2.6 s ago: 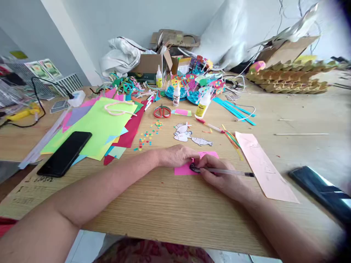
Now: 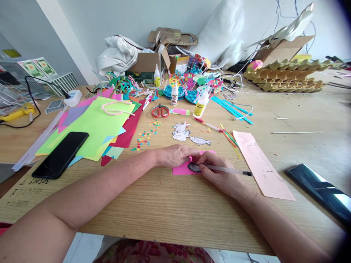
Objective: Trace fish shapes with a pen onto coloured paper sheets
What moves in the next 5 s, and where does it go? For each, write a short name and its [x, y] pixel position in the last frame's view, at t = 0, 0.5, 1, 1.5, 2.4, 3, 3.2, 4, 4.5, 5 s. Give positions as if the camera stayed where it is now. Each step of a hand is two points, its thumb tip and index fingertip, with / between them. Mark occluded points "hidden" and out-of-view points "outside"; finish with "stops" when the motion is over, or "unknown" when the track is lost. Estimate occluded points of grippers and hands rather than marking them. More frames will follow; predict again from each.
clear pen with black ends: [224, 169] [259, 178] [227, 180] [226, 180] [221, 160] [221, 161] [220, 161] [221, 161] [223, 160] [223, 159]
left hand: [191, 160]/[197, 166] [188, 158]/[198, 165] [193, 168]/[201, 170] [200, 187]/[199, 174] [196, 187]/[199, 173] [195, 186]/[198, 173] stops
right hand: [201, 166]/[200, 168] [228, 158]/[223, 156] [207, 164]/[205, 165] [205, 164]/[203, 166] [202, 162]/[200, 162] [200, 163]/[198, 165] [200, 163]/[198, 165] [201, 162]/[200, 164] [204, 161]/[203, 163] [204, 161]/[203, 162]

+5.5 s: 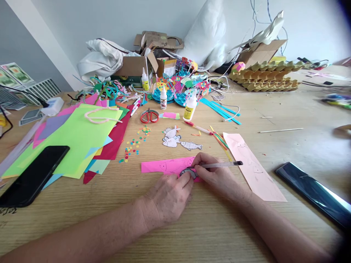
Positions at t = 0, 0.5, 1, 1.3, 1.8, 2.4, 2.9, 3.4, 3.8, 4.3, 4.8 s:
clear pen with black ends: [216, 165] [217, 166] [220, 168] [220, 170] [221, 171] [223, 171] [222, 172] [224, 173] [227, 175] stops
left hand: [188, 193]/[194, 181] [185, 191]/[193, 180] [185, 190]/[193, 180] [186, 189]/[192, 180] [186, 190]/[193, 180] [186, 190]/[192, 180] [187, 189]/[193, 179] [187, 189]/[193, 179] [186, 189]/[193, 179] [191, 189]/[189, 187] [192, 188]/[190, 189]
right hand: [198, 168]/[196, 170] [200, 168]/[197, 170] [200, 169]/[199, 171] [202, 170]/[200, 173] [202, 171]/[200, 174] [202, 171]/[201, 173] [201, 171]/[200, 173] [204, 172]/[203, 175] [207, 174]/[205, 177] stops

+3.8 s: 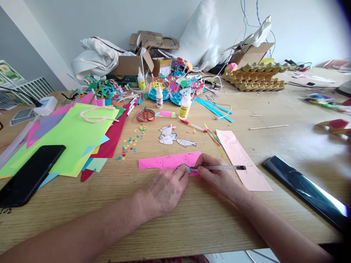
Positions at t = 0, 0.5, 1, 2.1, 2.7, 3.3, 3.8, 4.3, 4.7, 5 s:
left hand: [182, 183]/[188, 174] [186, 183]/[185, 182] [187, 182]/[185, 183] [188, 180]/[190, 177] [190, 181]/[192, 176] stops

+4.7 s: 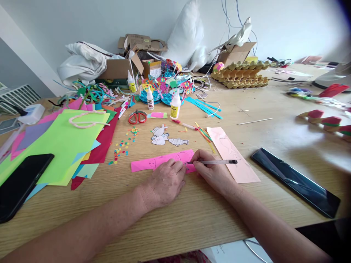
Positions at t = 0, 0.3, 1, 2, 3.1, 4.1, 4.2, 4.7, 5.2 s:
clear pen with black ends: [212, 162] [212, 164] [214, 164] [213, 168] [217, 168] [215, 168] [215, 168] [214, 169] [213, 171]
left hand: [183, 180]/[186, 171] [183, 179]/[186, 172] [182, 180]/[186, 172] [183, 179]/[185, 174] [184, 180]/[186, 174] [176, 168]/[187, 171] stops
right hand: [195, 163]/[195, 165] [196, 165]/[195, 167] [198, 164]/[196, 166] [197, 168]/[195, 170] [200, 170]/[199, 172] [198, 169]/[196, 172] [198, 169]/[196, 172] [196, 170]/[195, 173] [194, 170]/[193, 173]

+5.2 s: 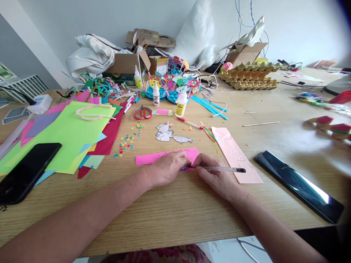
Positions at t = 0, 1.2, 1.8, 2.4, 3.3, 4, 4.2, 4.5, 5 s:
clear pen with black ends: [217, 169] [220, 169] [217, 169] [220, 168] [218, 171] [216, 176] stops

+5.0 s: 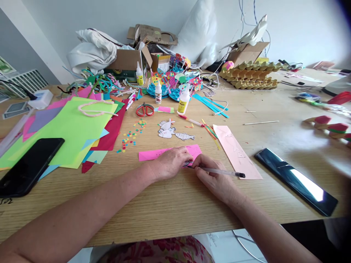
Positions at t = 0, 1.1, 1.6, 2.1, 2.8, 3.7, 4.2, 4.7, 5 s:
clear pen with black ends: [218, 172] [231, 164] [225, 169] [215, 171] [215, 173] [218, 170] [231, 166] [207, 168] [203, 169]
left hand: [186, 163]/[191, 167] [184, 163]/[193, 164] [185, 161]/[190, 163] [184, 162]/[188, 164] [184, 162]/[189, 164] [185, 162]/[190, 164] [183, 158]/[191, 158] [185, 163]/[182, 158] [185, 162]/[184, 158]
right hand: [198, 169]/[196, 171] [207, 159]/[205, 160] [201, 168]/[200, 170] [195, 169]/[192, 172] [193, 169]/[191, 172] [198, 168]/[198, 171] [210, 152]/[207, 151] [197, 162]/[193, 152] [195, 162]/[191, 153]

